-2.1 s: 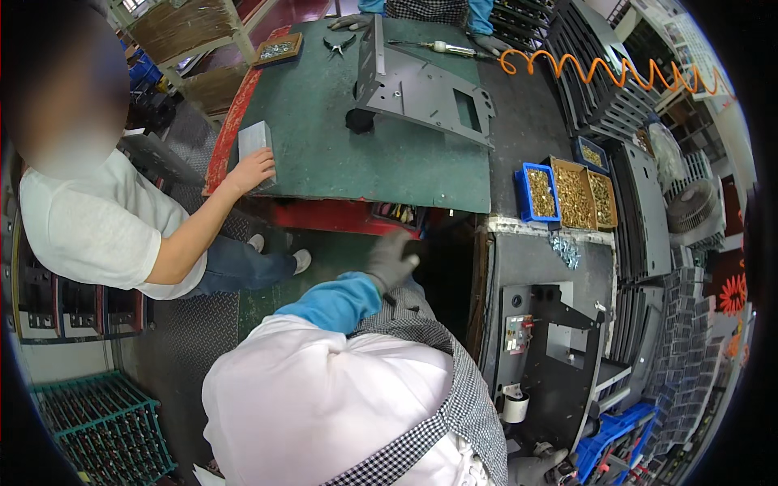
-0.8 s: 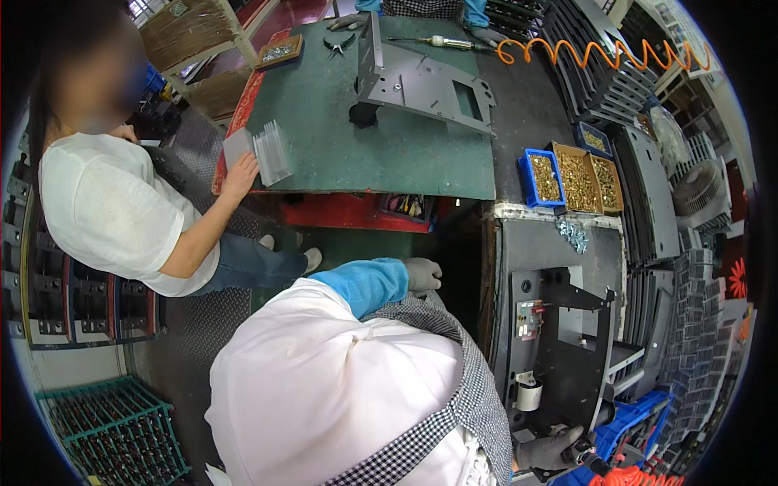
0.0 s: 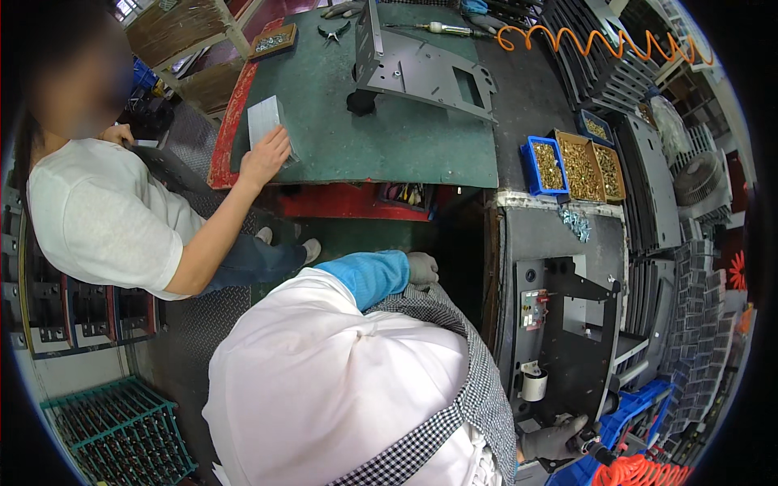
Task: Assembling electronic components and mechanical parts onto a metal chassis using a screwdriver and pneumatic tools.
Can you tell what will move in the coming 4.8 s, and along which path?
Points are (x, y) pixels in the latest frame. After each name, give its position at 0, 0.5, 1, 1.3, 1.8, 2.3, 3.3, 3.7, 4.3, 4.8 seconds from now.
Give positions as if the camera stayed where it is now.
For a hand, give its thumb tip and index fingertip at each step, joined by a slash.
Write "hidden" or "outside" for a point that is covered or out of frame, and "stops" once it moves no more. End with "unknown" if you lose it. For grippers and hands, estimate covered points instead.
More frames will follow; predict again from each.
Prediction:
assembled gray metal chassis: (571, 337) (571, 337) (571, 337) (571, 337) (575, 375) (598, 351) (561, 373) (573, 339) (568, 369) (324, 473)
silver pneumatic screwdriver: (588, 445) (587, 445) (574, 448) (587, 461) (583, 458) (579, 463) (550, 456) (542, 458) (529, 460) (517, 461)
left hand: (436, 282)/(435, 274) (437, 281)/(436, 273) (468, 284)/(472, 272) (577, 307)/(593, 301) (592, 337)/(609, 332) (597, 343)/(611, 338) (596, 302)/(604, 311) (597, 296)/(601, 300) (648, 325)/(641, 339) (371, 484)/outside
right hand: (587, 419)/(597, 427) (587, 420)/(598, 428) (556, 424)/(567, 429) (575, 435)/(584, 450) (572, 436)/(579, 453) (572, 451)/(572, 467) (530, 449)/(530, 458) (588, 422)/(607, 430) (580, 425)/(587, 422) (284, 478)/(289, 485)

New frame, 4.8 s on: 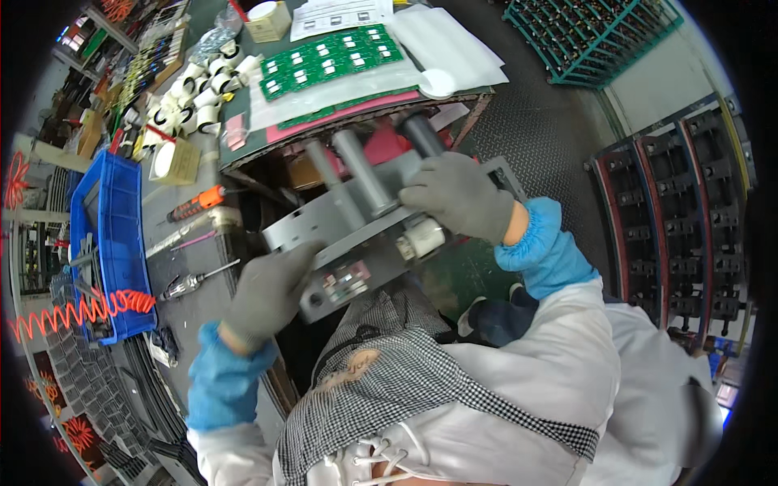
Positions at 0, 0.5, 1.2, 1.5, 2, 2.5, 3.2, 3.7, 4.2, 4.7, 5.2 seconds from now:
assembled gray metal chassis: (371, 231) (442, 187) (433, 182) (450, 178) (450, 178) (450, 178) (450, 178) (450, 178) hidden hidden hidden
left hand: (306, 278)/(317, 248) (427, 192)/(422, 196) (334, 269)/(324, 259) (322, 322)/(312, 315) (251, 441)/(244, 434) (303, 465)/(303, 462) (322, 450)/(322, 444) (322, 443)/(322, 437) outside outside outside
right hand: (420, 211)/(409, 205) (489, 180)/(488, 178) (479, 186)/(481, 170) (466, 146)/(462, 136) (232, 369)/(221, 367) (258, 416)/(258, 417) (257, 415)/(257, 415) (258, 417)/(257, 417) (252, 430)/(249, 432) (237, 405)/(238, 404) (188, 411)/(184, 407)

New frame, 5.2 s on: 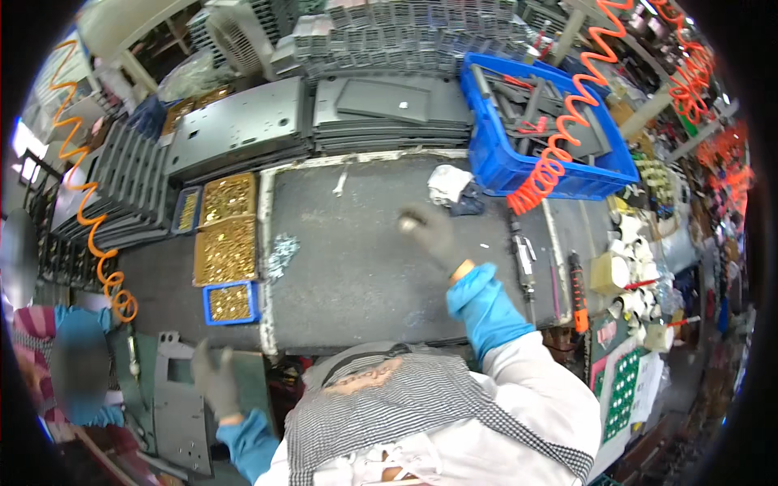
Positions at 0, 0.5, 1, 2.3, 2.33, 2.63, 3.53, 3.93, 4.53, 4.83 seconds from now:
flat gray metal plate with holes: (237, 125) (230, 131) (220, 121) (426, 269) (427, 267) (389, 263) (383, 254) (396, 260) (414, 259) (415, 260)
red-handled brush: (640, 285) (640, 285) (640, 285) (640, 285) (640, 285) (637, 282) (624, 295) (610, 314) (463, 284) (428, 285)
left hand: (227, 357)/(206, 345) (225, 155)/(233, 156) (215, 120)/(215, 122) (397, 292)/(406, 293) (385, 283)/(389, 280) (303, 283)/(291, 275) (294, 287)/(295, 274) (315, 292)/(308, 281) (336, 292)/(328, 281) (341, 293)/(333, 281)
right hand: (402, 230)/(400, 216) (413, 269)/(411, 256) (392, 286)/(395, 273) (593, 298)/(605, 286) (609, 298)/(622, 289) (618, 288)/(632, 279) (617, 285)/(619, 281) (612, 302)/(616, 290) (444, 288)/(446, 282) (404, 292)/(408, 289)

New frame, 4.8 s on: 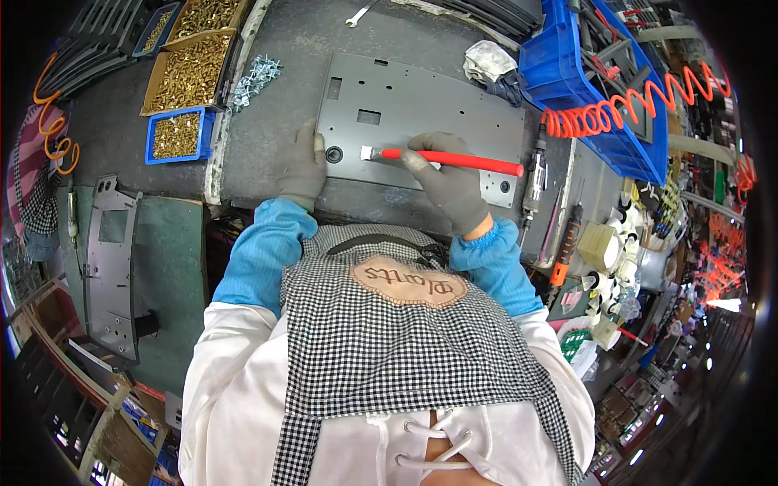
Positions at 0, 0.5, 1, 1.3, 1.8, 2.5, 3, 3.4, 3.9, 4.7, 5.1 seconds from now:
red-handled brush: (444, 159) (476, 168) (446, 162) (475, 168) (459, 138) (459, 144) (467, 123) (461, 147) (494, 181) (627, 282) (622, 274)
bent gray metal panel with window: (112, 267) (112, 267) (112, 267) (112, 267) (111, 265) (117, 258) (134, 285) stops
left hand: (319, 138)/(312, 122) (316, 139)/(309, 122) (317, 138)/(310, 121) (282, 154)/(272, 136) (144, 267)/(126, 255) (137, 272)/(135, 267) (166, 279)/(157, 273) (286, 196)/(278, 178) (310, 174)/(306, 161) (454, 212)/(460, 204) (465, 229)/(470, 221)
right hand: (407, 157)/(411, 155) (444, 162)/(446, 162) (418, 159)/(423, 160) (442, 161)/(443, 161) (424, 144)/(425, 141) (430, 138)/(434, 138) (449, 123)/(449, 118) (424, 148)/(420, 143) (470, 178)/(469, 169) (619, 283)/(622, 276) (569, 301)/(572, 302)

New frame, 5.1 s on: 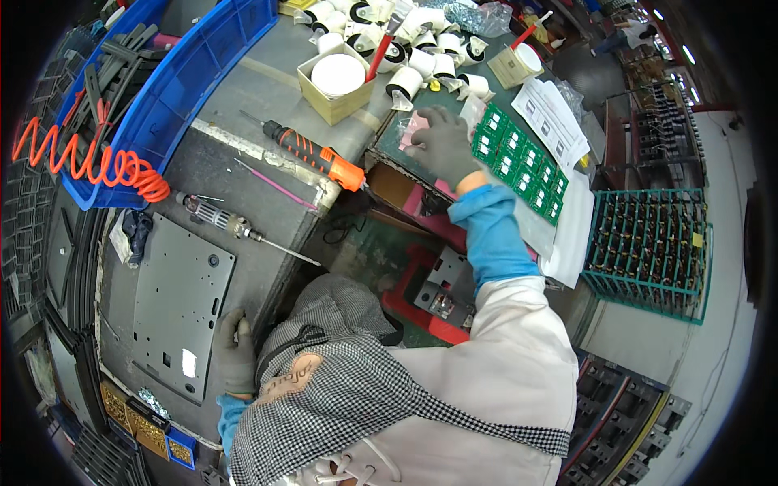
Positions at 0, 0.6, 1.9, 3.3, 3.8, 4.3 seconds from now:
pink rectangular pad: hidden hidden hidden (420, 134) (304, 244) (184, 388)
left hand: (242, 323)/(239, 311) (255, 321)/(252, 308) (255, 329)/(250, 316) (256, 330)/(251, 316) (239, 346)/(233, 330) (182, 409)/(187, 375)
right hand: (409, 149)/(417, 139) (413, 141)/(414, 137) (414, 147)/(419, 140) (424, 142)/(422, 137) (386, 142)/(386, 136) (183, 380)/(186, 378)

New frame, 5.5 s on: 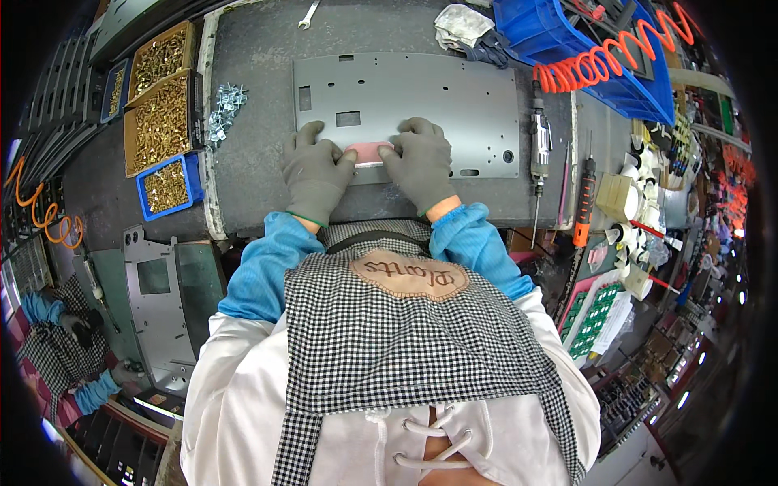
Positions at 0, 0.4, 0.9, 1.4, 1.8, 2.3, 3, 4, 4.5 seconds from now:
pink rectangular pad: (367, 153) (368, 156) (379, 156) (390, 160) (394, 160) (369, 163) (360, 162) (407, 172) (431, 189)
thin pink pick tool: (564, 185) (564, 185) (564, 185) (564, 185) (531, 178) (449, 168) (413, 149) (558, 163) (551, 184)
left hand: (350, 156)/(335, 158) (349, 158)/(334, 157) (377, 191)/(368, 156) (368, 187)/(365, 157) (369, 188)/(367, 154) (358, 187)/(345, 156) (358, 190)/(349, 158) (382, 186)/(378, 160) (474, 210)/(477, 183)
right hand: (384, 149)/(397, 149) (382, 153)/(395, 151) (454, 164)/(469, 155) (571, 198)/(576, 198) (565, 173)/(566, 158) (408, 168)/(407, 150) (381, 152)/(382, 150) (549, 182)/(547, 175) (596, 295)/(614, 283)

